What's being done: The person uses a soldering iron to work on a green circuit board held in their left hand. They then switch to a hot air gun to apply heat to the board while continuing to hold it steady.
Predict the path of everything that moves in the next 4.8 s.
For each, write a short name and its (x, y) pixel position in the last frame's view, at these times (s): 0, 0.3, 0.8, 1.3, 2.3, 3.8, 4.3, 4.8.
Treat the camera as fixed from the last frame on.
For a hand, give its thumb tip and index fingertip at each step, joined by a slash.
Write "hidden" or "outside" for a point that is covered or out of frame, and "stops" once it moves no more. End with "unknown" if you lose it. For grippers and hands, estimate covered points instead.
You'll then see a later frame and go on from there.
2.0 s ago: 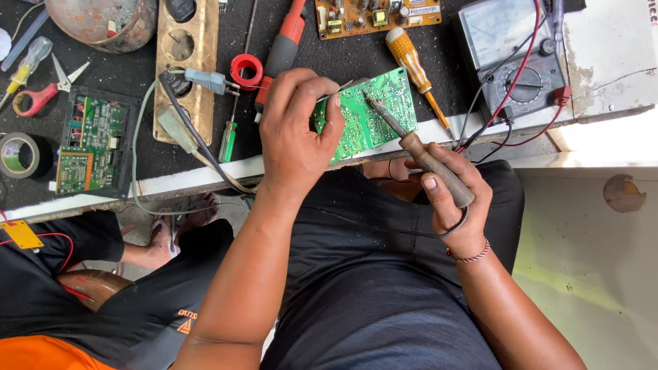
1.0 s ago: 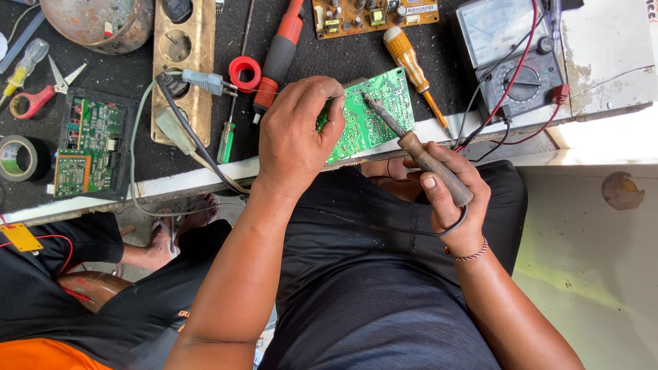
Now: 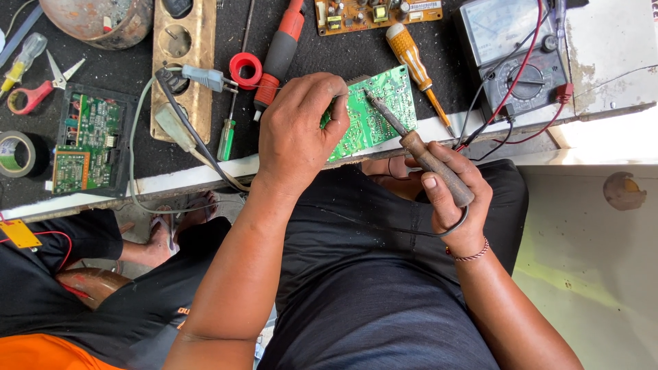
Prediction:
thin solder wire: (269, 88) hidden hidden hidden hidden (344, 79) (340, 84) (341, 88)
left hand: (344, 96)/(346, 89) (343, 95)/(345, 89) (342, 97)/(345, 90) (342, 97)/(347, 91) (348, 98)/(351, 87) (338, 86)/(336, 84) (327, 93)/(325, 95) (332, 97)/(334, 95)
right hand: (423, 176)/(429, 148) (427, 175)/(437, 147) (448, 168)/(450, 146) (449, 166)/(447, 146) (445, 167)/(446, 148) (437, 172)/(445, 152) (437, 173)/(444, 153) (438, 169)/(445, 147)

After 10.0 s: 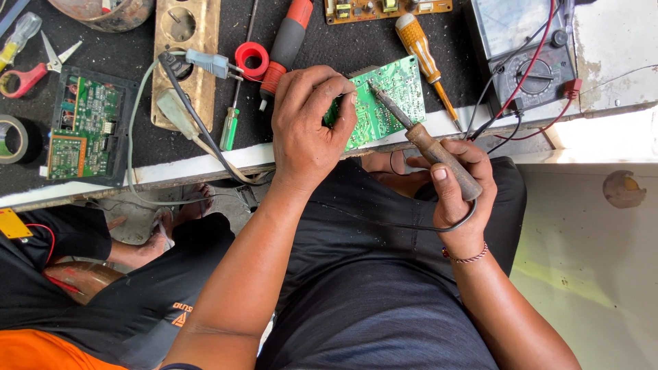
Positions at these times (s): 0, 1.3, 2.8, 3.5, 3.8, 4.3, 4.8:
thin solder wire: hidden hidden (344, 82) (269, 87) stops
left hand: (348, 92)/(352, 88) (347, 91)/(352, 87) (341, 91)/(338, 84) stops
right hand: (440, 170)/(448, 150) (439, 171)/(447, 150) (436, 170)/(445, 150) (427, 174)/(440, 154) stops

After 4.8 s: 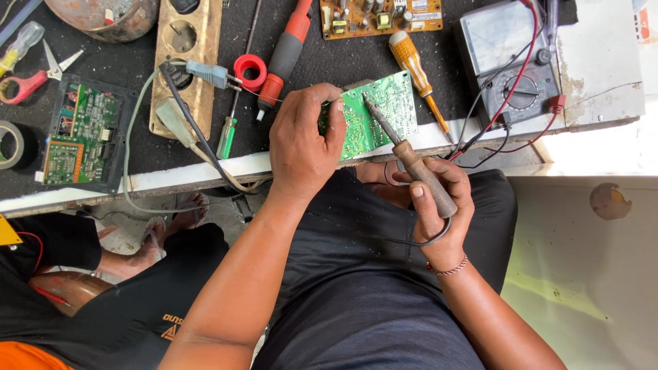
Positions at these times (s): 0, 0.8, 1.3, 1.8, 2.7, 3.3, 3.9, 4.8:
right hand: (416, 187)/(429, 164) (419, 189)/(429, 168) (418, 188)/(426, 166) (416, 190)/(426, 168) (418, 189)/(428, 168) (427, 187)/(436, 167) (421, 189)/(430, 168) (435, 177)/(435, 160)

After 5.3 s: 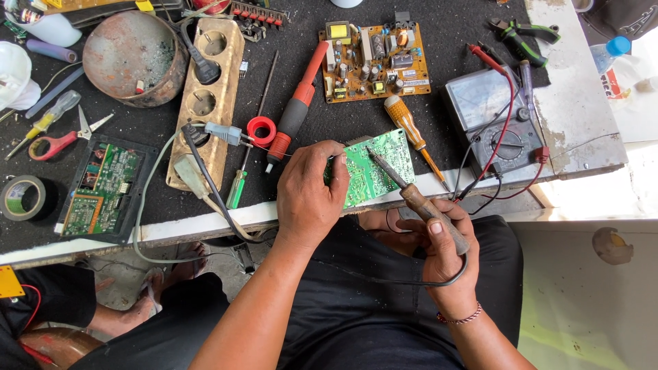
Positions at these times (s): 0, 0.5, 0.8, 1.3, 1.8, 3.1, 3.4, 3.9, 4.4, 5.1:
soldering iron with wooden handle: (417, 200) (419, 201) (415, 202) (412, 203) (412, 200) (418, 201) (428, 202) (404, 209) (398, 209) (416, 197)
right hand: (435, 224)/(435, 206) (439, 225)/(436, 206) (436, 225)/(434, 206) (436, 225)/(430, 208) (436, 220)/(427, 205) (450, 212)/(428, 201) (441, 235)/(448, 205) (405, 240)/(416, 215) (390, 242)/(403, 217) (430, 229)/(430, 196)

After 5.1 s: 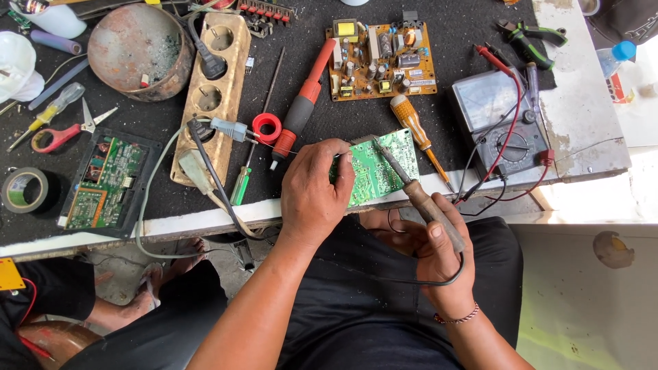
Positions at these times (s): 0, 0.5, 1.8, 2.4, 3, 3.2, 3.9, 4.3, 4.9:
soldering iron with wooden handle: (421, 197) (424, 197) (445, 174) (426, 199) (406, 210) stops
right hand: (434, 230)/(435, 197) (450, 218)/(437, 195) (433, 206)/(441, 204) (425, 237)/(446, 207) (406, 242)/(416, 218) (406, 242)/(414, 219) (404, 241)/(411, 219) stops

